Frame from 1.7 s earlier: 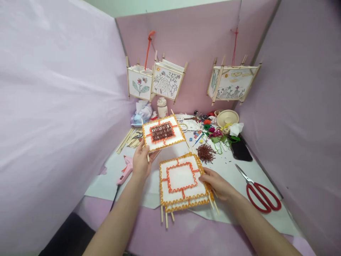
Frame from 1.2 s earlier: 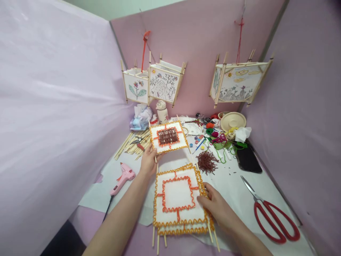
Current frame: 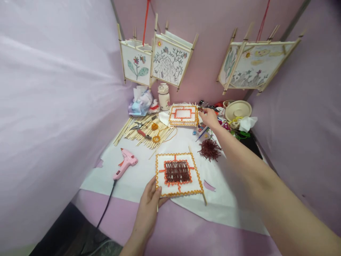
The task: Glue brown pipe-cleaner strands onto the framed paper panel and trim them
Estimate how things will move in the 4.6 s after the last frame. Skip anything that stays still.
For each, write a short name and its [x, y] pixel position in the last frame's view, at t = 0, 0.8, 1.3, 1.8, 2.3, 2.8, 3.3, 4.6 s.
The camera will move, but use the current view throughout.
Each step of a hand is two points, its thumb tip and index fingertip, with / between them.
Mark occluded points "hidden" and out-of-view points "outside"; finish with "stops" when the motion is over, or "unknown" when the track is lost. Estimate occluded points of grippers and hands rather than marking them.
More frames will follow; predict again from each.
short brown pipe-cleaner strand: hidden hidden [216, 156] [213, 162] [210, 163] [201, 159] [198, 168] [194, 167]
left hand: [161, 185]/[158, 175] [179, 172]/[179, 166] [191, 175]/[195, 172] [194, 174]/[196, 171] [208, 165]/[209, 166] [200, 162]/[199, 165] [198, 169]/[198, 173] unknown
right hand: [199, 113]/[200, 112] [211, 157]/[212, 148] [217, 156]/[215, 156] [217, 157]/[216, 159] [211, 160]/[212, 166] [224, 157]/[220, 150] [202, 169]/[199, 169] [199, 172]/[196, 171]

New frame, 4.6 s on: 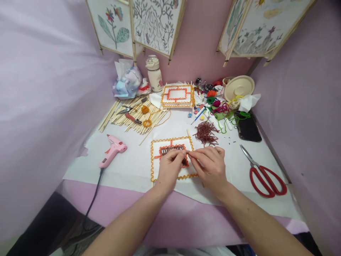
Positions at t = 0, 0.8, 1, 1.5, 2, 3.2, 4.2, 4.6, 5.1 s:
framed paper panel with brown strands: [172, 155] [172, 155] [172, 155] [172, 155] [176, 167] stops
short brown pipe-cleaner strand: [186, 151] [190, 154] [189, 155] [188, 152] [195, 149] [186, 145] stops
right hand: [193, 156]/[189, 155] [193, 156]/[193, 152] [189, 158]/[190, 151] [194, 153]/[191, 154] [197, 150]/[196, 152] [189, 148]/[190, 150] [192, 153]/[188, 152] stops

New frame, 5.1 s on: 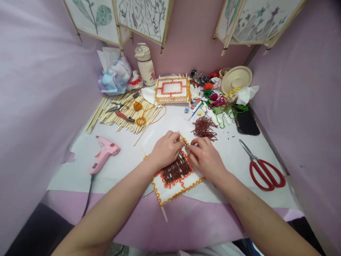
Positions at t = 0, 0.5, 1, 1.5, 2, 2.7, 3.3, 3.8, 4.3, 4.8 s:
framed paper panel with brown strands: [176, 170] [176, 170] [176, 170] [176, 170] [175, 169] [175, 170] [175, 169] [106, 106] [93, 88] [94, 88]
short brown pipe-cleaner strand: [185, 144] [185, 143] [184, 143] [184, 143] [185, 140] [209, 132] hidden hidden hidden hidden
left hand: [181, 146]/[183, 145] [181, 146]/[183, 145] [178, 143]/[181, 142] [168, 140]/[172, 136] [146, 157]/[139, 156] [150, 176]/[138, 166] [162, 197]/[155, 179] [80, 121]/[83, 114] [66, 81]/[62, 76] [72, 76]/[64, 68]
right hand: [192, 151]/[186, 148] [193, 149]/[187, 148] [222, 132]/[217, 128] [212, 134]/[210, 130] [186, 145]/[184, 148] [211, 136]/[207, 135] [197, 150]/[191, 148] [196, 143]/[193, 141] [193, 145]/[191, 143] [193, 145]/[191, 143]

